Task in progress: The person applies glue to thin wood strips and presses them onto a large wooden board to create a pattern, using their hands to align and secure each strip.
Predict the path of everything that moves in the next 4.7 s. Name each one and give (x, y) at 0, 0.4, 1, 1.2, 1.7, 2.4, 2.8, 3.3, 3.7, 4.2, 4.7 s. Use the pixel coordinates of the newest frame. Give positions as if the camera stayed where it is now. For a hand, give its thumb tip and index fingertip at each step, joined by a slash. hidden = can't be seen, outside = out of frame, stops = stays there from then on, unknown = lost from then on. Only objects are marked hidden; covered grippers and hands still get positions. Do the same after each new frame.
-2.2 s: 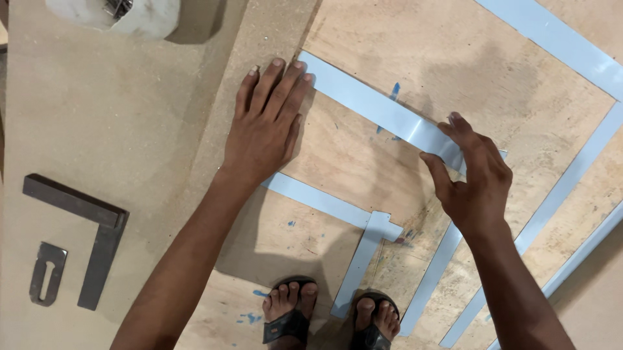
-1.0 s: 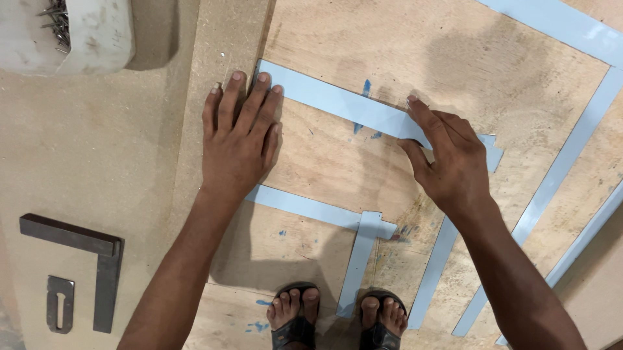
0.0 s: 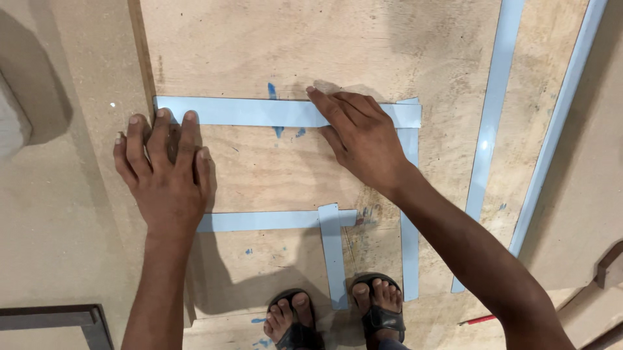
light blue laminate strip: (288, 113) (290, 113) (289, 119) (272, 122) (285, 116) (290, 102) (274, 90) (284, 84) (302, 85) (301, 87) (294, 90)
left hand: (202, 151)/(191, 122) (203, 146)/(195, 118) (192, 154)/(179, 118) (169, 157)/(147, 119) (182, 153)/(158, 120) (183, 137)/(155, 99) (179, 129)/(153, 87) (169, 124)/(137, 79) (186, 121)/(157, 80) (184, 119)/(154, 76) (175, 127)/(137, 83)
right hand: (324, 128)/(313, 90) (323, 130)/(316, 86) (315, 138)/(313, 96) (300, 137)/(292, 92) (301, 124)/(293, 82) (355, 12)/outside (300, 49)/(271, 11) (253, 104)/(247, 32) (288, 190)/(224, 103) (253, 193)/(214, 126) (236, 188)/(206, 96)

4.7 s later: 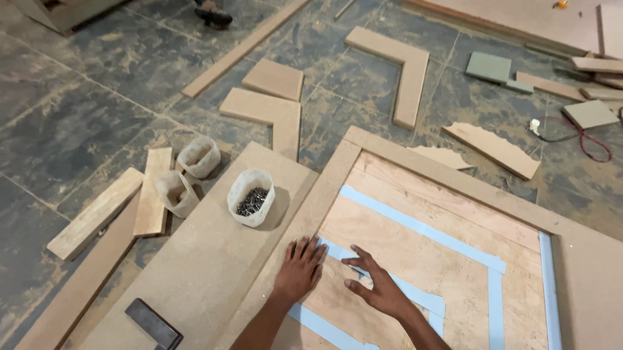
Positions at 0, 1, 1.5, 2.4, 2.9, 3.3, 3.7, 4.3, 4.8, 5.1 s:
light blue laminate strip: (378, 275) (375, 278) (356, 297) (364, 292) (363, 294) (359, 294) (366, 298) (366, 307) (365, 300) (365, 298)
left hand: (320, 268)/(323, 245) (321, 269)/(321, 244) (301, 294)/(305, 271) (310, 286)/(314, 267) (309, 288)/(314, 268) (309, 288)/(313, 268) (310, 287)/(314, 269) (317, 303)/(322, 280) (339, 305)/(343, 288) (338, 301)/(341, 284)
right hand: (346, 284)/(353, 248) (350, 280)/(359, 244) (329, 319)/(334, 273) (303, 306)/(318, 272) (318, 302)/(335, 276) (337, 312)/(358, 286) (355, 326)/(379, 304) (353, 331)/(374, 305) (352, 322)/(374, 298) (376, 332)/(396, 312)

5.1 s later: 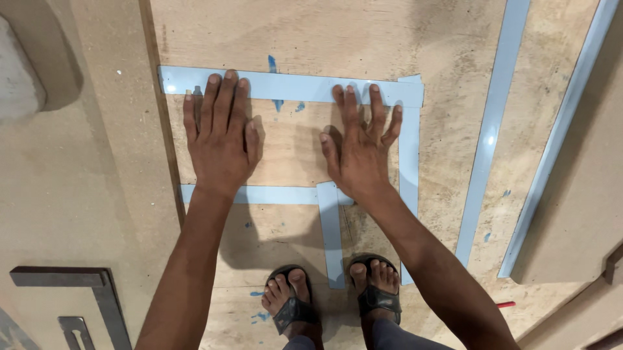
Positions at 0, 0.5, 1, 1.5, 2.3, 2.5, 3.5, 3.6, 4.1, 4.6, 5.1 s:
light blue laminate strip: (291, 87) (292, 88) (288, 94) (286, 87) (287, 83) (284, 86) (286, 84) (288, 86) (276, 86) (281, 88) (282, 95)
left hand: (252, 118)/(242, 83) (246, 120)/(237, 84) (312, 137)/(306, 102) (310, 129)/(306, 93) (308, 125)/(304, 90) (308, 126)/(302, 89) (311, 125)/(303, 90) (309, 128)/(301, 92) (377, 136)/(385, 96) (369, 135)/(369, 94) (280, 134)/(266, 95)
right hand: (323, 131)/(346, 88) (364, 135)/(396, 95) (326, 139)/(349, 93) (370, 130)/(402, 88) (392, 128)/(430, 91) (393, 130)/(427, 92) (390, 127)/(410, 90) (398, 125)/(417, 88) (405, 119)/(402, 88) (402, 116)/(414, 88) (395, 122)/(408, 92)

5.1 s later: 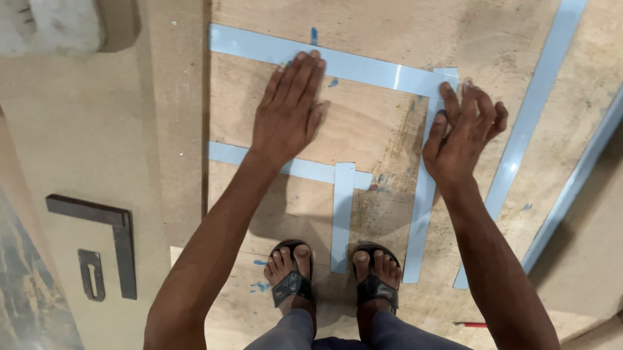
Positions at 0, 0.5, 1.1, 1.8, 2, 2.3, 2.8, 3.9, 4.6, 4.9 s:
light blue laminate strip: (336, 64) (332, 60) (344, 61) (343, 51) (342, 52) (342, 51) (341, 50) (338, 46) stops
left hand: (325, 103)/(320, 62) (261, 77)/(236, 38) (303, 74)/(276, 32) (410, 116)/(422, 76) (409, 115)/(420, 76) (411, 114)/(421, 76) (410, 117)/(421, 76) (409, 114)/(420, 71) stops
right hand: (442, 114)/(463, 85) (434, 112)/(456, 85) (441, 117)/(455, 88) (466, 108)/(494, 76) (466, 105)/(495, 75) (468, 104)/(502, 73) (469, 105)/(506, 74) (486, 87)/(461, 60) (520, 70)/(509, 50) (536, 63)/(582, 13)

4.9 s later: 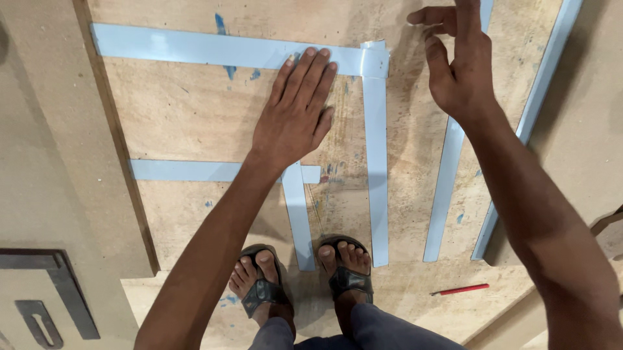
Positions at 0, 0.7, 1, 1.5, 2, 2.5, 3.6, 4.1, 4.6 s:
right hand: (437, 37)/outside (429, 59)/(409, 4) (435, 58)/outside (387, 96)/(361, 77) (406, 98)/(370, 87) (452, 35)/outside (431, 49)/outside (392, 78)/(413, 40) (377, 72)/(397, 36)

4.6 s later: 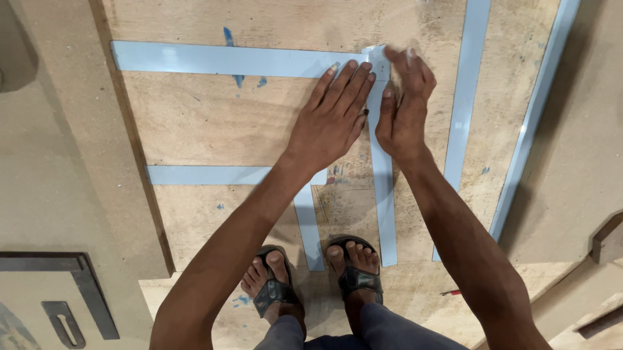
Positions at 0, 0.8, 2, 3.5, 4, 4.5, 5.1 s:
light blue laminate strip: (253, 61) (260, 67) (258, 58) (311, 49) (313, 44) (294, 41) hidden
left hand: (365, 115)/(369, 76) (269, 99)/(243, 59) (212, 101)/(176, 64) (388, 84)/(394, 41) (395, 73)/(396, 30) (412, 111)/(431, 79) (380, 168)/(397, 149)
right hand: (389, 85)/(409, 51) (395, 82)/(434, 49) (431, 84)/(470, 54) (540, 165)/(563, 149) (547, 133)/(577, 109) (535, 145)/(547, 123) (489, 212)/(508, 197)

